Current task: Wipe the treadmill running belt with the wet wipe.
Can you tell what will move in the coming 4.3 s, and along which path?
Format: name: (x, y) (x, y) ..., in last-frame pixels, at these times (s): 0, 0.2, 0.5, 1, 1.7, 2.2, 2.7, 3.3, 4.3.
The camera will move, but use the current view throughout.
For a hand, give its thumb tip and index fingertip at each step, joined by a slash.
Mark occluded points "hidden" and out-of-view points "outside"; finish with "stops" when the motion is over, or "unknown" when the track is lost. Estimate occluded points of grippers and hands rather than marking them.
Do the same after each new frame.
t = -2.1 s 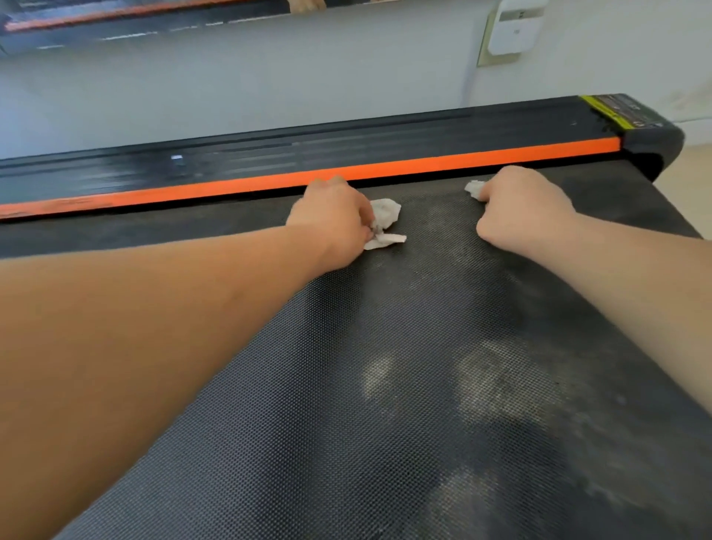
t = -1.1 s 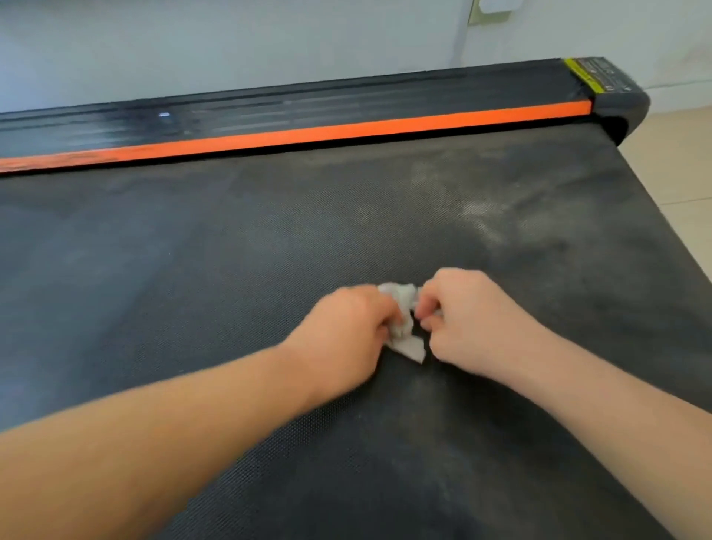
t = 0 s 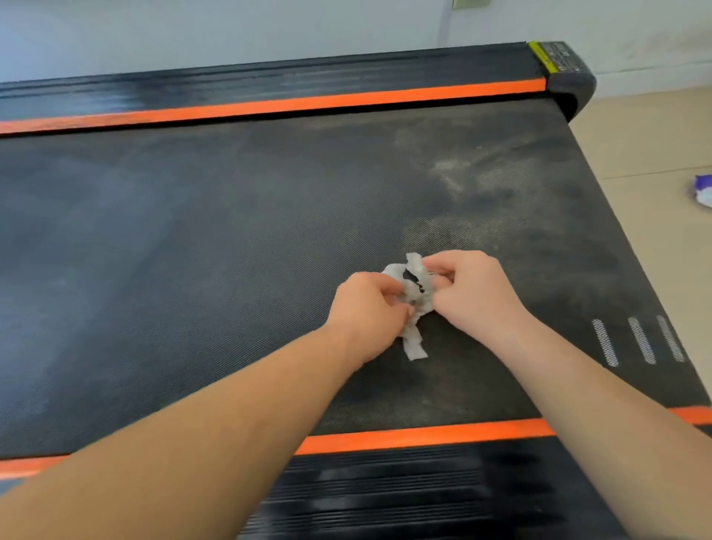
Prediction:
crumpled white wet wipe: (412, 298) (413, 303) (435, 253) (368, 355) (479, 332) (448, 338) (372, 333) (430, 314) (467, 312)
left hand: (399, 307)/(407, 294) (372, 302)/(388, 293) (360, 320)/(368, 300) (331, 350)/(342, 330) (306, 371)/(318, 357) (340, 364)/(352, 347) (331, 318)/(341, 316) (375, 304)/(387, 291) (454, 335)/(469, 302)
right hand: (443, 289)/(432, 280) (431, 312)/(414, 279) (443, 282)/(436, 274) (394, 366)/(387, 358) (492, 347)/(490, 350) (450, 324)/(451, 326) (378, 340)/(370, 334) (438, 321)/(441, 311) (532, 304)/(495, 287)

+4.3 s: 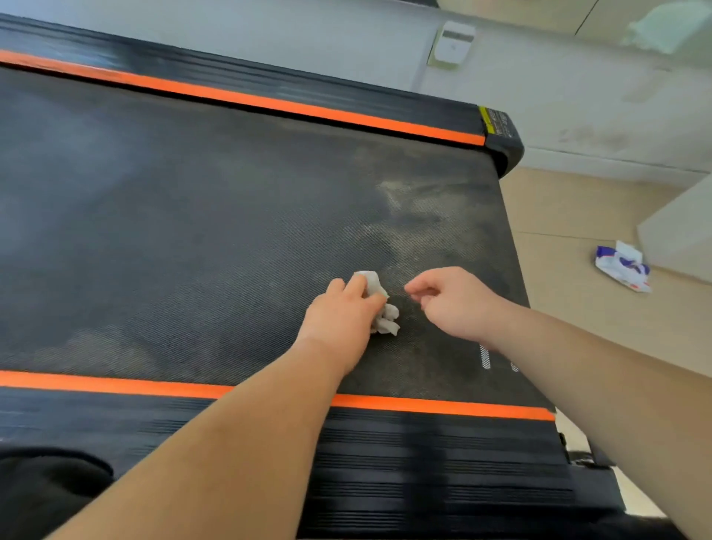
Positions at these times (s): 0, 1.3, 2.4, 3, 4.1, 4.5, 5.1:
crumpled white wet wipe: (377, 303) (337, 266) (406, 314) (477, 349) (459, 316) (385, 285) (352, 241)
left hand: (362, 320)/(380, 295) (334, 280)/(336, 279) (384, 321)/(388, 310) (472, 359)/(479, 349) (420, 294)/(438, 286) (347, 269)/(352, 273) (333, 194)/(334, 199)
right hand: (427, 302)/(403, 285) (409, 293)/(402, 296) (498, 331)/(494, 338) (525, 340)/(523, 344) (451, 319)/(452, 301) (380, 280)/(380, 273) (358, 243)/(359, 253)

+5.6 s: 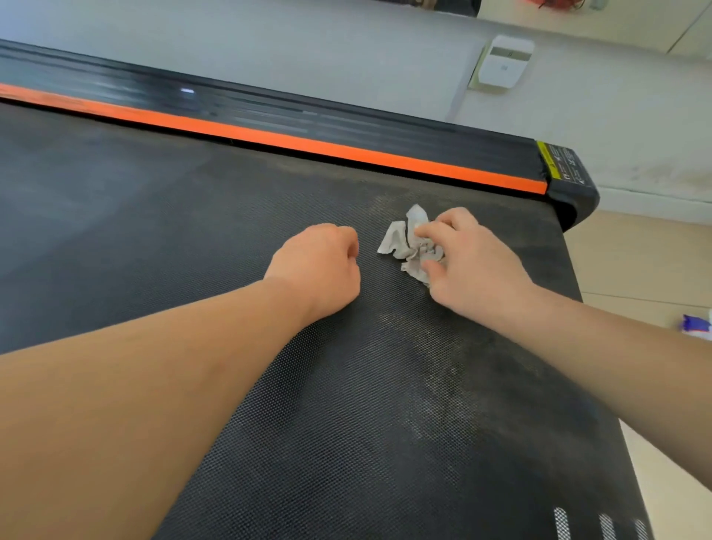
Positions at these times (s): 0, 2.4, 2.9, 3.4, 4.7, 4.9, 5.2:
crumpled white wet wipe: (414, 245) (469, 312) (537, 275) (565, 344) (508, 360) (537, 284) (511, 332)
left hand: (347, 255)/(354, 260) (392, 304)/(431, 267) (383, 306)/(425, 269) (412, 353)/(423, 338) (447, 409)/(464, 363) (450, 368)/(466, 332) (445, 339)/(458, 297)
right hand: (426, 255)/(418, 232) (469, 350)/(465, 338) (521, 305)/(516, 293) (551, 371)/(552, 351) (508, 378)/(498, 337) (535, 296)/(529, 278) (528, 380)/(497, 339)

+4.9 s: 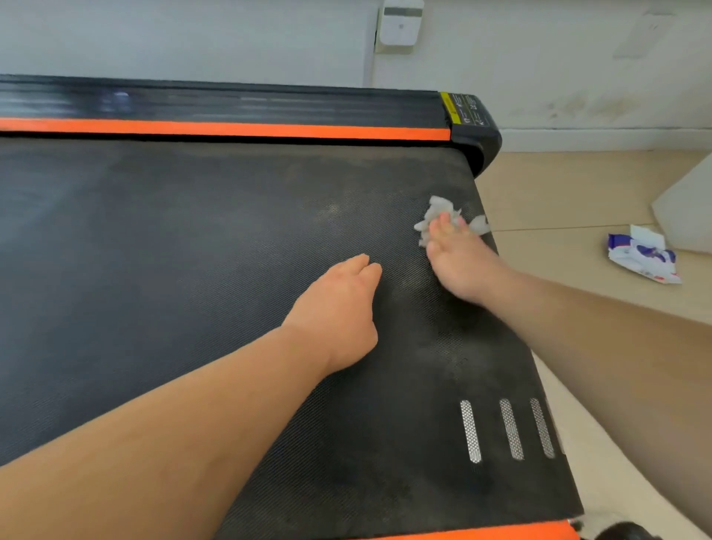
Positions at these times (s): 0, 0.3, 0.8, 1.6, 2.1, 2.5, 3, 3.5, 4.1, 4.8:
crumpled white wet wipe: (445, 222) (415, 263) (455, 276) (482, 283) (448, 164) (480, 231) (566, 442) (519, 318) (545, 421) (461, 170)
left hand: (358, 301)/(373, 270) (354, 279)/(366, 241) (449, 349)/(453, 299) (457, 321)/(462, 261) (451, 248)/(460, 202) (475, 280)/(482, 231) (505, 373)/(498, 309) (470, 342)/(467, 283) (515, 414)/(510, 367) (429, 259)/(432, 216)
right hand: (442, 232)/(441, 218) (428, 300)/(408, 273) (452, 318)/(433, 284) (472, 303)/(464, 269) (451, 176)/(444, 162) (488, 246)/(483, 225) (549, 408)/(546, 421) (522, 370)/(497, 318) (516, 457)/(515, 395) (464, 193)/(461, 177)

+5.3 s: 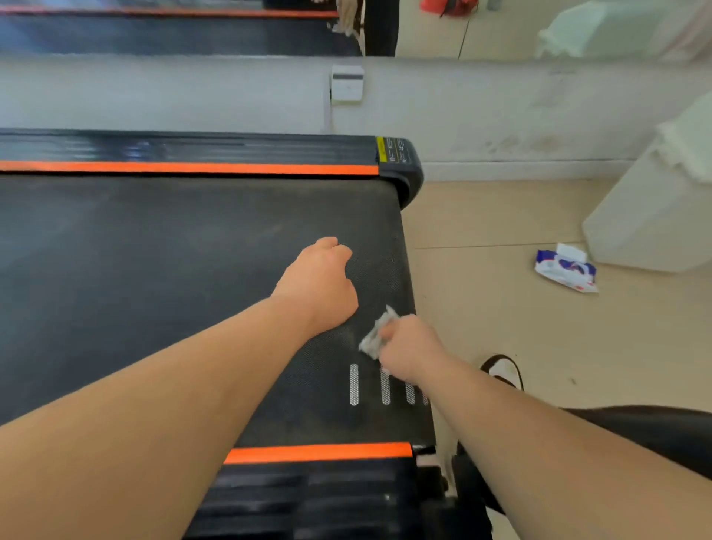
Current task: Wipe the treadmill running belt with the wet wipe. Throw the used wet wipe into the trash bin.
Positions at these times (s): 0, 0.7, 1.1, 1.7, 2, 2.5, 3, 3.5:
crumpled white wet wipe: (379, 332) (368, 278) (388, 263) outside outside hidden outside outside
left hand: (338, 278)/(342, 261) (366, 271)/(364, 246) (394, 266)/(398, 248) outside unknown
right hand: (388, 351)/(382, 342) (359, 260)/(359, 256) (401, 265)/(392, 255) outside outside unknown

